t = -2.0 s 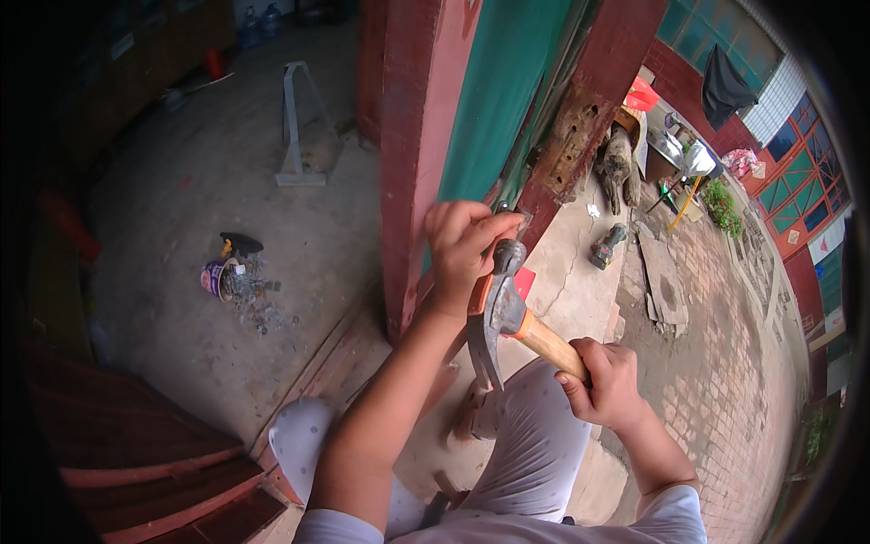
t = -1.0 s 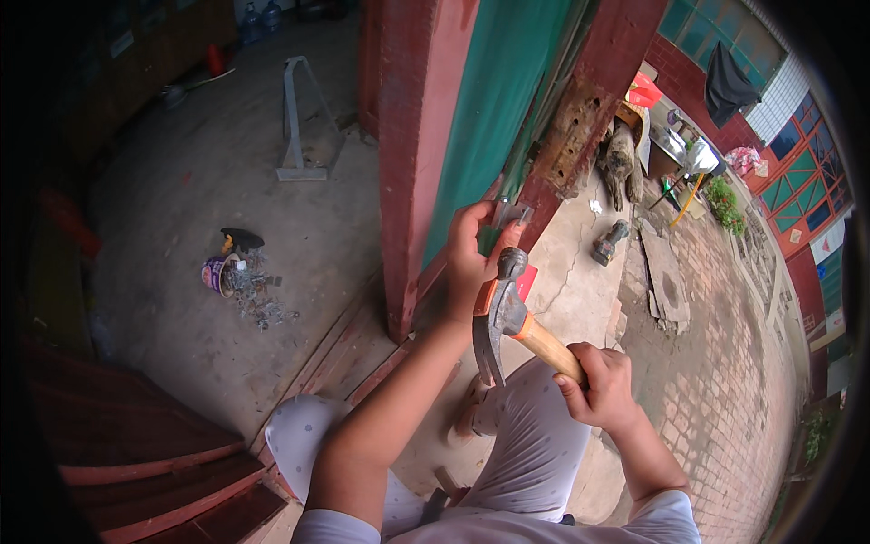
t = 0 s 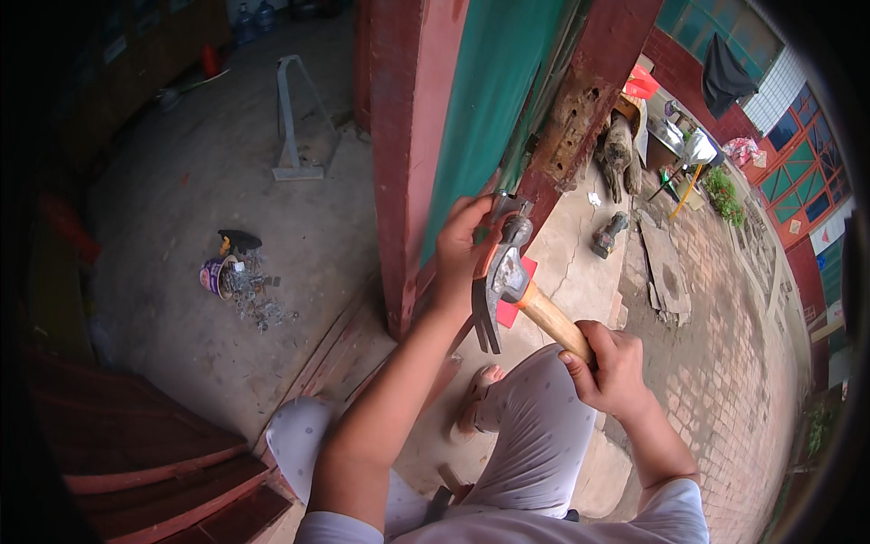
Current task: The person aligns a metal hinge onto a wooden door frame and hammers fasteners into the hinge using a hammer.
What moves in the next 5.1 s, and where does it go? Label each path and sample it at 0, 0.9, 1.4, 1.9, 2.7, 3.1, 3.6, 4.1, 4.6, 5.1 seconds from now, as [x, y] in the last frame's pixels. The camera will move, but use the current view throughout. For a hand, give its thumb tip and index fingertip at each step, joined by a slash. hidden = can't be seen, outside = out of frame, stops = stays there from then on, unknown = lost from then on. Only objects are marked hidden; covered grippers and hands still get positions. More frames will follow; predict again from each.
claw hammer with wooden handle and orange grip: [538, 307] [525, 347] [532, 334] [518, 341] [524, 333] [518, 353] [525, 341] [528, 314] [504, 351] [507, 348]
right hand: [556, 366]/[573, 343] [550, 373]/[567, 349] [548, 376]/[566, 353] [551, 373]/[567, 348] [556, 377]/[571, 351] [563, 358]/[579, 332] [554, 387]/[569, 359] [553, 371]/[567, 347] [542, 374]/[557, 347] [542, 371]/[558, 348]

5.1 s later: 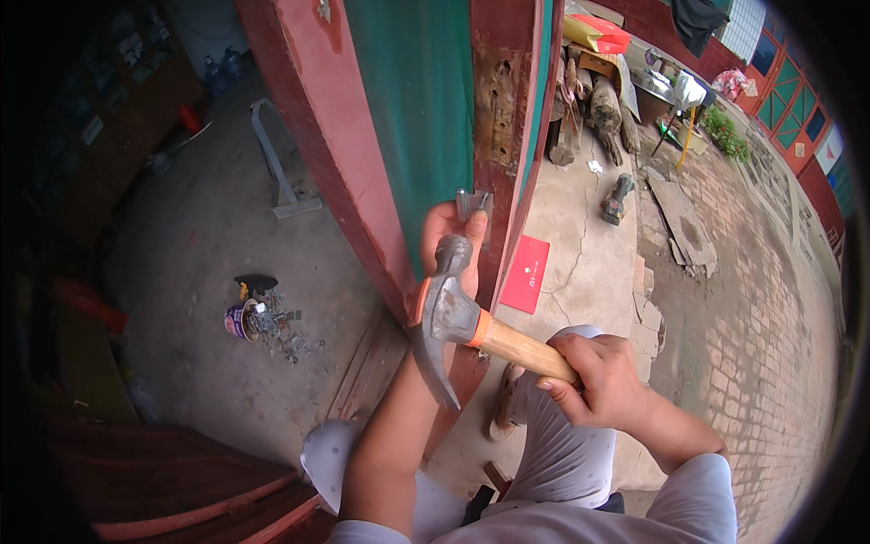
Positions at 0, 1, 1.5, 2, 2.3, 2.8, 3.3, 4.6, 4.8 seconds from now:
claw hammer with wooden handle and orange grip: [503, 340] [581, 308] [590, 302] [582, 278] [578, 275] [599, 255] [630, 304] [625, 312] [625, 323]
silver metal hinge: [474, 204] [467, 202] [468, 203] [461, 203] [461, 203] [458, 198] [475, 205] [485, 198] [484, 199]
left hand: [484, 209]/[468, 195] [488, 204]/[476, 193] [497, 200]/[483, 194] [495, 197]/[481, 195] [501, 200]/[489, 196] [498, 198]/[485, 192] [502, 198]/[489, 190] [501, 218]/[484, 206] [499, 221]/[481, 210]
right hand: [543, 357]/[557, 331] [585, 350]/[592, 337] [572, 331]/[584, 313] [577, 320]/[588, 299] [577, 314]/[588, 299] [589, 307]/[595, 294] [599, 308]/[604, 299] [622, 337]/[618, 352] [625, 342]/[613, 354]

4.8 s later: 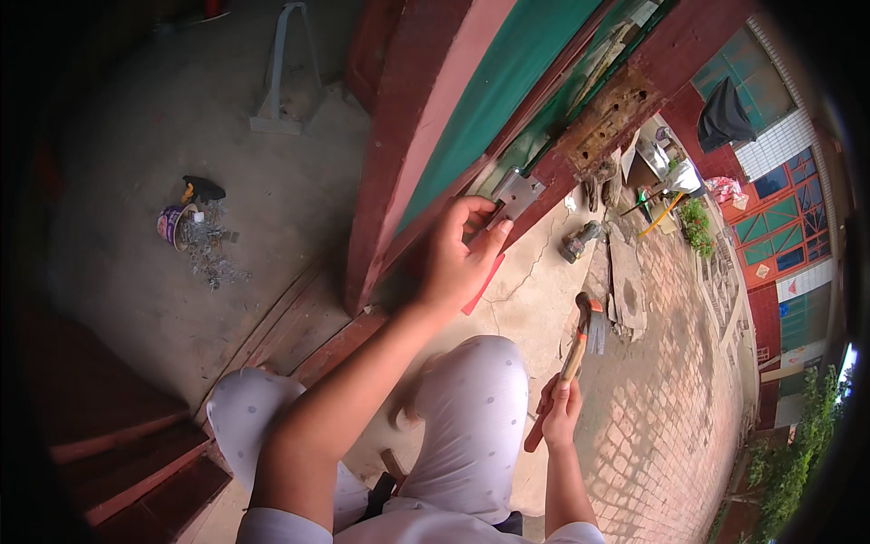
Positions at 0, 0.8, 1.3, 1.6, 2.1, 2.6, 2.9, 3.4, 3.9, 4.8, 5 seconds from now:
claw hammer with wooden handle and orange grip: [574, 359] [610, 367] [547, 371] [537, 373] [558, 364] [559, 358] [578, 358] [581, 276] [564, 260] [556, 248] [556, 249]
small metal nail: hidden hidden hidden hidden [462, 338] [488, 266] hidden hidden hidden [488, 227] [489, 228]
left hand: [506, 220]/[490, 203] [519, 396]/[521, 381] [498, 393]/[489, 390] [486, 395]/[483, 381] [468, 322]/[467, 313] [486, 268]/[482, 269] [499, 275]/[496, 279] [490, 269]/[486, 267] [493, 270]/[488, 271] [486, 234]/[482, 229] [481, 232]/[476, 219]
right hand: [570, 377]/[553, 384] [605, 378]/[575, 382] [548, 370]/[529, 380] [538, 367]/[519, 374] [531, 374]/[533, 365] [523, 373]/[526, 367] [552, 368]/[544, 361] [522, 241]/[536, 268] [513, 229]/[527, 255] [513, 229]/[511, 255] [514, 230]/[510, 252]

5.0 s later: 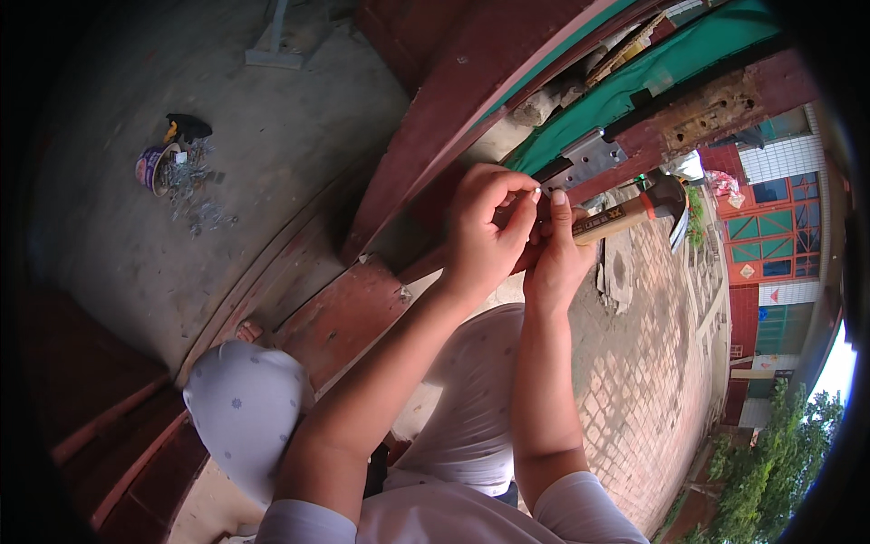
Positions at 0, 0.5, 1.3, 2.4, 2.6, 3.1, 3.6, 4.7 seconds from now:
claw hammer with wooden handle and orange grip: [604, 223] [604, 222] [593, 226] [594, 223] [594, 224] [586, 223] stops
left hand: [531, 191]/[527, 176] [533, 188]/[526, 175] [548, 195]/[545, 196] [545, 192]/[546, 194] [550, 190]/[548, 190] [539, 190]/[538, 188] stops

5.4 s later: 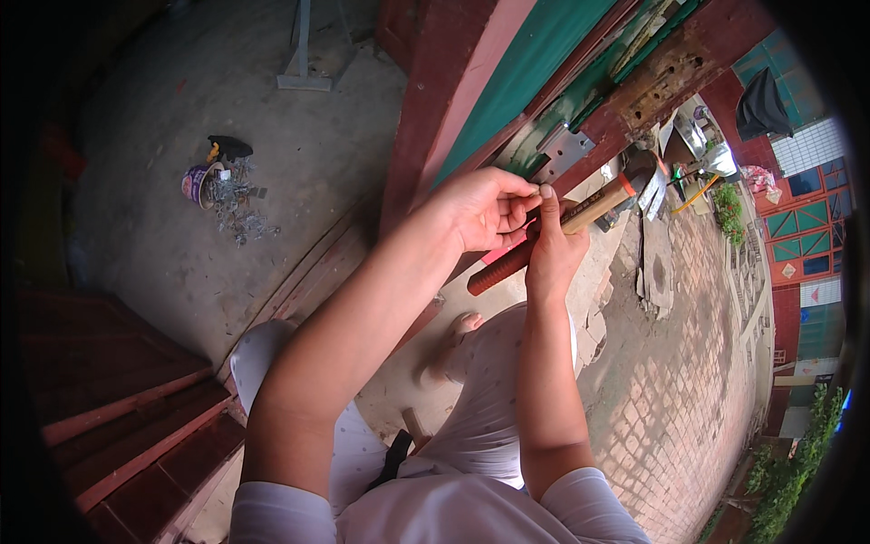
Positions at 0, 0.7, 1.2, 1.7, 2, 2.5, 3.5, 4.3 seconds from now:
claw hammer with wooden handle and orange grip: [582, 214] [649, 281] [607, 228] [596, 214] stops
right hand: [552, 183]/[547, 210] [596, 261]/[601, 282] [561, 203]/[574, 224] [559, 192]/[564, 208] [561, 192]/[563, 206] [557, 190]/[563, 209] [557, 189]/[559, 207] [557, 191]/[556, 202]

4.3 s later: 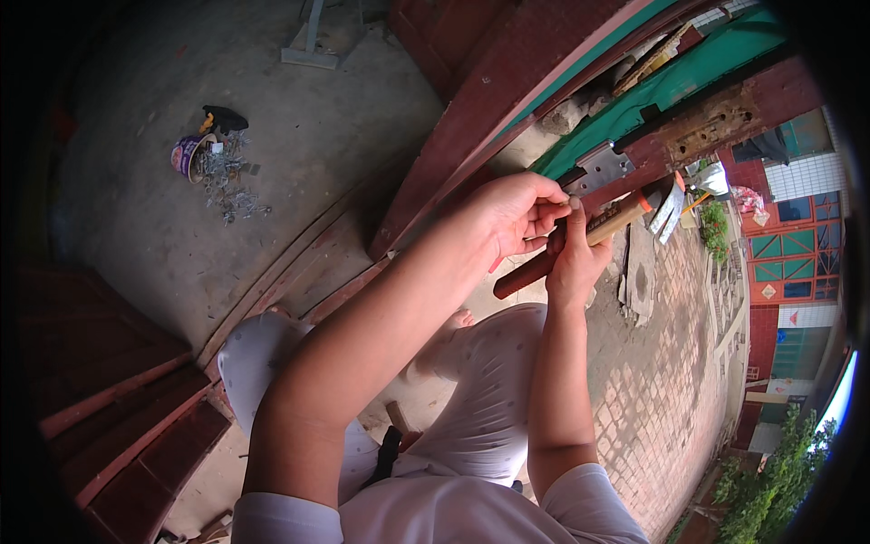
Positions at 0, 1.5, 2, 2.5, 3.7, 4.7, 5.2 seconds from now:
claw hammer with wooden handle and orange grip: [606, 227] [577, 308] [586, 297] [581, 304] [571, 297] [565, 298] [572, 306]
left hand: [562, 194]/[562, 195] [560, 194]/[557, 197] [558, 196]/[558, 200] [558, 196]/[555, 200] [552, 193]/[551, 196] [554, 186]/[551, 193] [543, 192]/[538, 179]
right hand: [577, 200]/[574, 210] [574, 324]/[590, 310] [584, 314]/[600, 305] [578, 320]/[593, 309] [566, 322]/[578, 309] [564, 313]/[579, 300] [572, 327]/[581, 317]

